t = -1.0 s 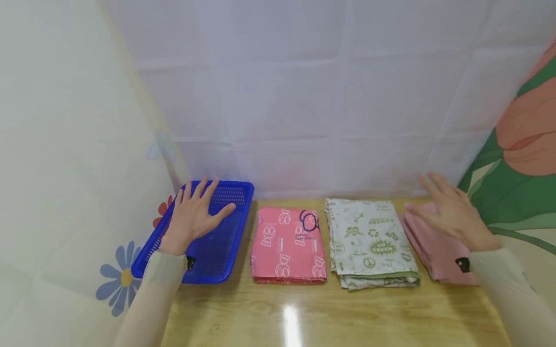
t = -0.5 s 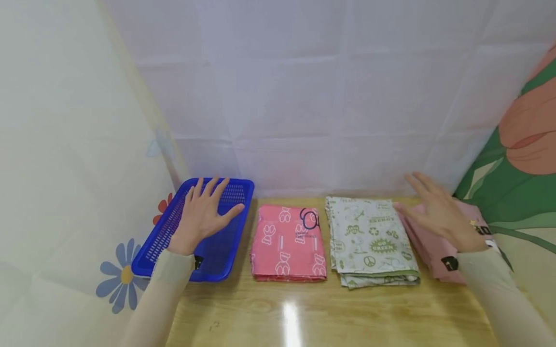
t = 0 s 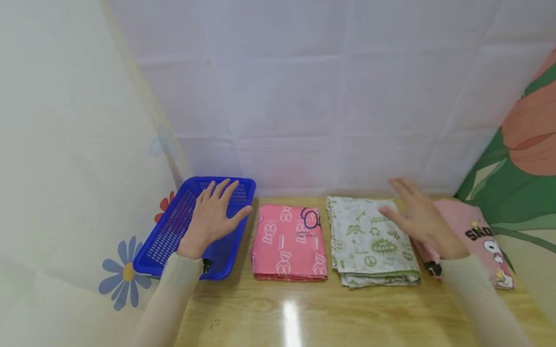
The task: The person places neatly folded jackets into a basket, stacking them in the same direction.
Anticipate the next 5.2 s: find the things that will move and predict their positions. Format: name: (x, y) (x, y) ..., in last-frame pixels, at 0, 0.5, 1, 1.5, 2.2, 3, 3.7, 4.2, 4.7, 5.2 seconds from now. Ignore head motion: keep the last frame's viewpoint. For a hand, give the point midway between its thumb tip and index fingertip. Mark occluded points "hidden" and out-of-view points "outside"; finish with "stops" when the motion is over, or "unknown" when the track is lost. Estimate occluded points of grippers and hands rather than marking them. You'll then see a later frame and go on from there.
left hand: (234, 195) (239, 199) (251, 205) (259, 212) (266, 216) (262, 224) (263, 227) (263, 229) (267, 230) (268, 233)
right hand: (377, 193) (352, 200) (337, 206) (324, 211) (311, 219) (303, 224) stops

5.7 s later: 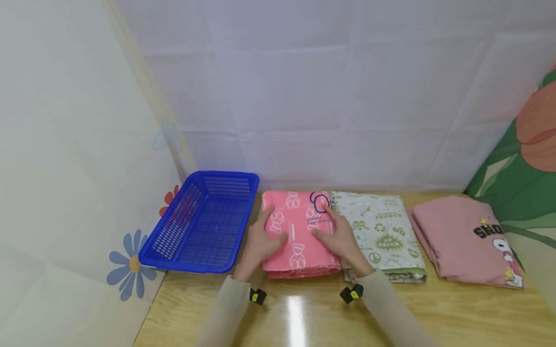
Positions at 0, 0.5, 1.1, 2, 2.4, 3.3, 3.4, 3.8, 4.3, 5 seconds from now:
folded bright pink jacket with white cartoon print: (300, 232) (295, 226) (283, 217) (258, 206) (245, 201) (222, 197) (221, 198) (217, 197) (208, 198) (196, 214)
left hand: (270, 219) (263, 212) (252, 202) (220, 192) (208, 187) (186, 182) (185, 183) (182, 183) (175, 185) (168, 200)
right hand: (309, 216) (305, 210) (297, 202) (273, 189) (262, 185) (239, 183) (237, 183) (232, 185) (222, 186) (212, 204)

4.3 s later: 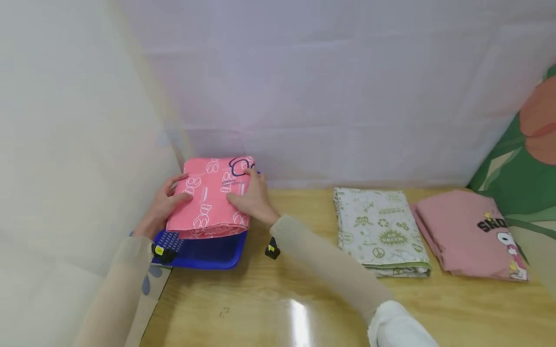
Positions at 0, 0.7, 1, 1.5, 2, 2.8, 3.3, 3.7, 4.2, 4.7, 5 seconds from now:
folded bright pink jacket with white cartoon print: (213, 195) (201, 211) (201, 216) (203, 218) (209, 224) stops
left hand: (180, 183) (173, 198) (174, 201) (178, 205) (178, 200) (183, 194) (199, 193) (214, 196) (231, 199) (251, 199) (263, 199)
right hand: (226, 183) (216, 202) (217, 207) (219, 210) (210, 214) (221, 202) (236, 200) (256, 198) (274, 199) (294, 200) (304, 200)

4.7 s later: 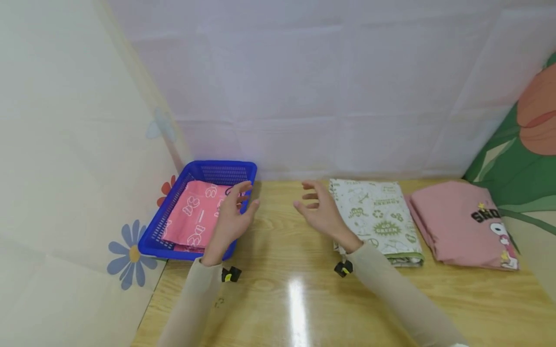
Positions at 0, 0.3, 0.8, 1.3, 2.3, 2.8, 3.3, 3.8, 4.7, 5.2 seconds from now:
left hand: (245, 192) (257, 192) (274, 194) (288, 197) (317, 205) (326, 211) (331, 212) (336, 210) stops
right hand: (288, 192) (298, 192) (318, 193) (338, 192) (382, 194) (391, 199) (391, 204) (392, 205) (386, 207) (386, 208)

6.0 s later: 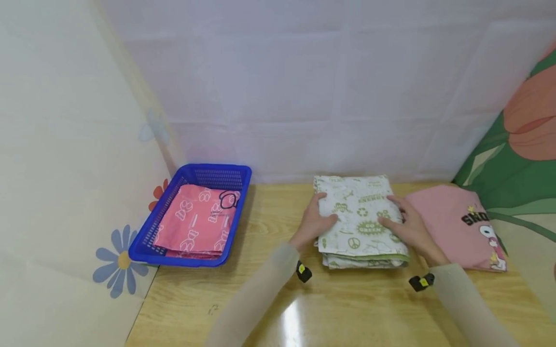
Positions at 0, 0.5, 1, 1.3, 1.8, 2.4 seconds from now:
folded white jacket with green print: (359, 219) (345, 212) (331, 205) (319, 200) (302, 195) (280, 189)
left hand: (322, 204) (307, 197) (292, 190) (282, 186) (264, 180) (243, 173)
right hand: (374, 205) (362, 199) (347, 192) (338, 188) (322, 182) (301, 174)

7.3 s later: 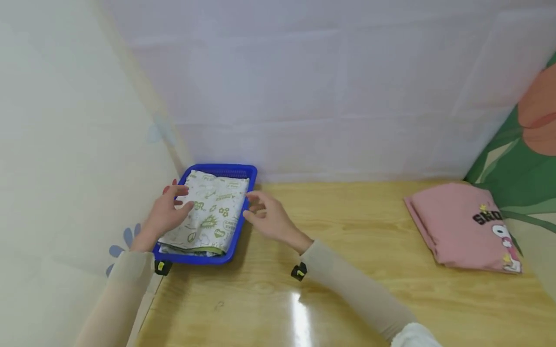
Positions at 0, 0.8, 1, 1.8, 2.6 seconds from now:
left hand: (181, 195) (229, 198) (239, 198) (285, 195) (328, 198)
right hand: (235, 204) (293, 195) (304, 192) (359, 185) unknown

